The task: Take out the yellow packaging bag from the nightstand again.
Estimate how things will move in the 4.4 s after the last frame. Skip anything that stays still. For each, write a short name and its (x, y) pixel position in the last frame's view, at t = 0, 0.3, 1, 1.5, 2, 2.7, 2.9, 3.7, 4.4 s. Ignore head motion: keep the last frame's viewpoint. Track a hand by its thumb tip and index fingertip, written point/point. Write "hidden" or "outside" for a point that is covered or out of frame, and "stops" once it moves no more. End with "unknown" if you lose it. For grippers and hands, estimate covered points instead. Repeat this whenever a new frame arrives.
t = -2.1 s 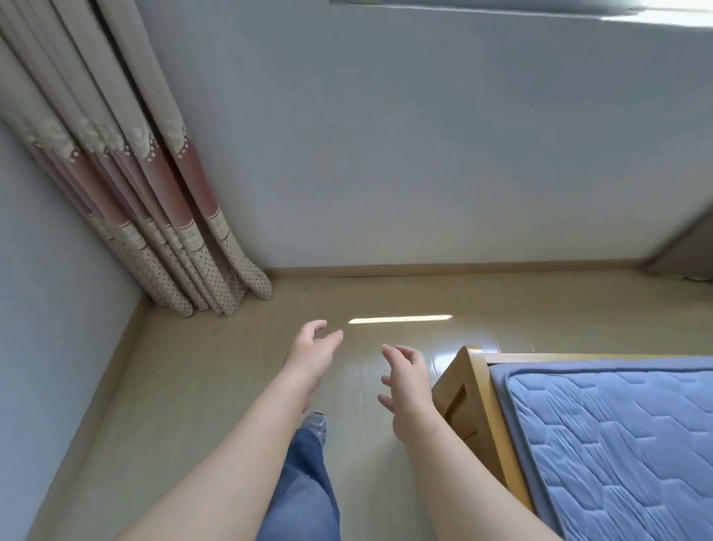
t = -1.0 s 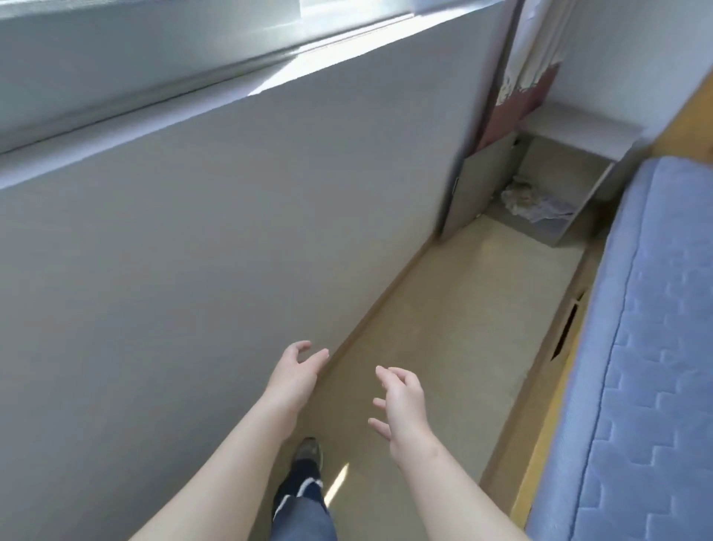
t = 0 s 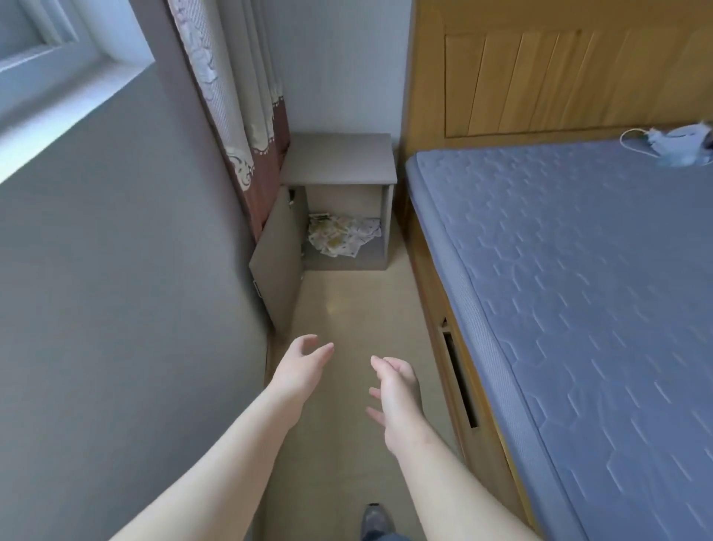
stack of yellow and white packets: hidden hidden hidden hidden (337, 239) (337, 243) (337, 243) (341, 248) (347, 256)
left hand: (329, 340)/(318, 332) (330, 254)/(322, 255) (336, 165)/(331, 170) (344, 195)/(338, 200) (334, 247)/(328, 247) (343, 255)/(337, 242) (342, 256)/(337, 246) (343, 256)/(338, 248) (344, 267)/(344, 249)
right hand: (373, 356)/(376, 357) (363, 268)/(365, 272) (357, 172)/(358, 175) (358, 196)/(358, 199) (342, 249)/(345, 249) (342, 257)/(344, 242) (342, 255)/(343, 245) (343, 254)/(347, 242) (352, 265)/(349, 246)

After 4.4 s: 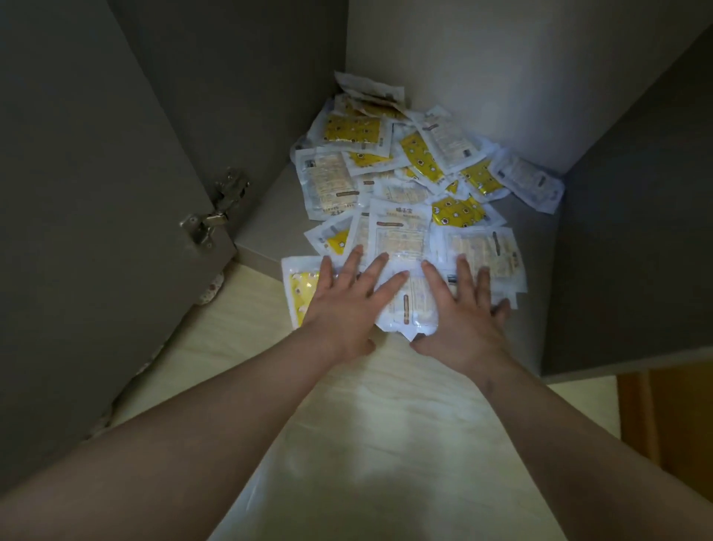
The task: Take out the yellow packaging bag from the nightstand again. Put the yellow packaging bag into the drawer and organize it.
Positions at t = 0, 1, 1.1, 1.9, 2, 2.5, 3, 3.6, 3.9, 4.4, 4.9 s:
stack of yellow and white packets: (403, 292) (383, 226) (374, 219) (323, 325) (317, 344) (408, 473) (386, 493) hidden hidden hidden hidden
yellow and white packet: (306, 290) (314, 343) (314, 343) (314, 343) (314, 343) (314, 343) (314, 343) (314, 343) (314, 343) (314, 343) hidden
yellow and white packet: hidden hidden hidden (265, 510) (265, 510) (265, 510) (312, 510) hidden hidden hidden hidden
left hand: (375, 327)/(405, 258) (344, 204)/(351, 211) (322, 185)/(334, 192) (279, 321)/(283, 313) (268, 334)/(263, 326) (277, 445)/(280, 425) (324, 492)/(296, 442) unknown
right hand: (409, 331)/(429, 251) (413, 246)/(411, 239) (400, 227)/(400, 207) (329, 308)/(325, 306) (323, 323)/(323, 320) (408, 437)/(425, 442) (394, 474)/(402, 475) unknown

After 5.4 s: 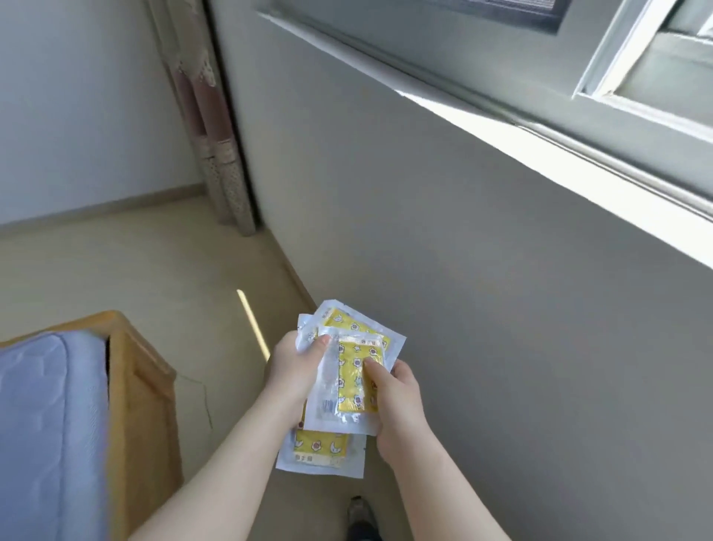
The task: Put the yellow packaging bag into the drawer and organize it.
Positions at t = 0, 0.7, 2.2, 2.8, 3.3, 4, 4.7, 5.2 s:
stack of yellow and white packets: (350, 368) (204, 225) outside outside outside outside hidden hidden
yellow and white packet: (321, 443) (192, 237) outside outside outside outside outside hidden
left hand: (322, 333)/(322, 333) (170, 209)/(167, 218) outside outside outside outside unknown
right hand: (362, 362)/(364, 360) (209, 212)/(209, 214) outside outside outside outside unknown

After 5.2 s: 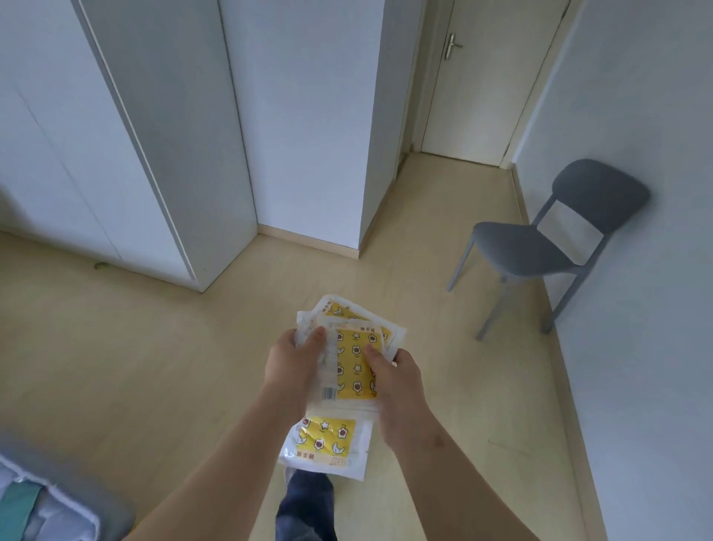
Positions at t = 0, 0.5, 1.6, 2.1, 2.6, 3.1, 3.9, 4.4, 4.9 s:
stack of yellow and white packets: (349, 356) (278, 189) (170, 249) (167, 311) (184, 353) (147, 300) (8, 125) outside outside
yellow and white packet: (326, 442) (279, 390) (279, 390) (279, 390) (213, 345) (168, 282) (40, 127) outside outside
left hand: (319, 326)/(323, 333) (258, 176)/(263, 188) (155, 245)/(155, 246) (156, 310)/(153, 312) (174, 352)/(170, 355) (134, 298)/(132, 303) outside/(0, 124) outside outside
right hand: (361, 346)/(366, 348) (286, 179)/(289, 181) (209, 240)/(207, 238) (205, 303)/(206, 305) (205, 347)/(224, 335) (164, 280)/(162, 279) (27, 119)/(25, 117) outside outside

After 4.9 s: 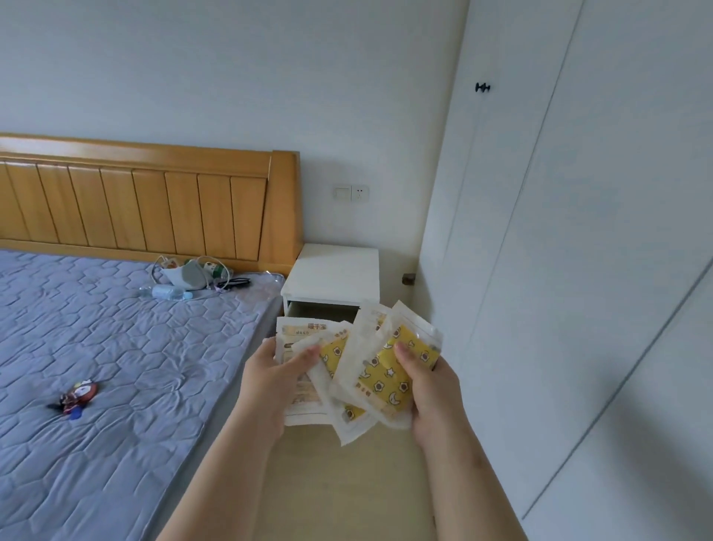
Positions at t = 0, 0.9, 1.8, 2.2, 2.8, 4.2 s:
stack of yellow and white packets: (334, 374) (328, 250) (338, 254) (331, 299) (325, 358) (328, 368)
yellow and white packet: (391, 368) (344, 261) (351, 260) (344, 301) (338, 359) (345, 371)
left hand: (318, 342)/(311, 334) (297, 234)/(300, 227) (309, 253)/(313, 251) (305, 299)/(302, 290) (313, 349)/(317, 348) (329, 359)/(331, 350)
right hand: (389, 343)/(390, 340) (340, 247)/(341, 249) (348, 250)/(348, 252) (340, 295)/(341, 294) (336, 353)/(337, 353) (339, 362)/(356, 366)

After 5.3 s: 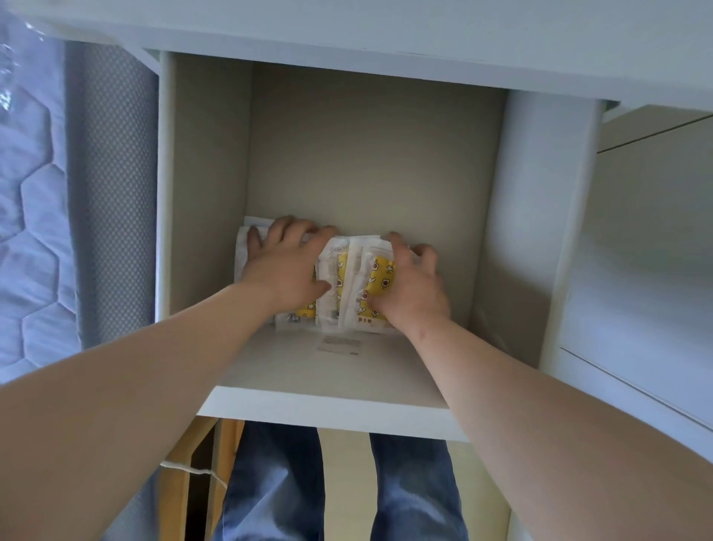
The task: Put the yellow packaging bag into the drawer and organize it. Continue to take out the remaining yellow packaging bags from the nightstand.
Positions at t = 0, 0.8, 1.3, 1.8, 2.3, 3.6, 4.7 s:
yellow and white packet: (374, 286) (391, 303) (391, 303) hidden hidden hidden hidden
left hand: (329, 277)/(334, 223) (463, 394)/(451, 214) unknown
right hand: (372, 293)/(391, 230) (493, 498)/(623, 292) unknown

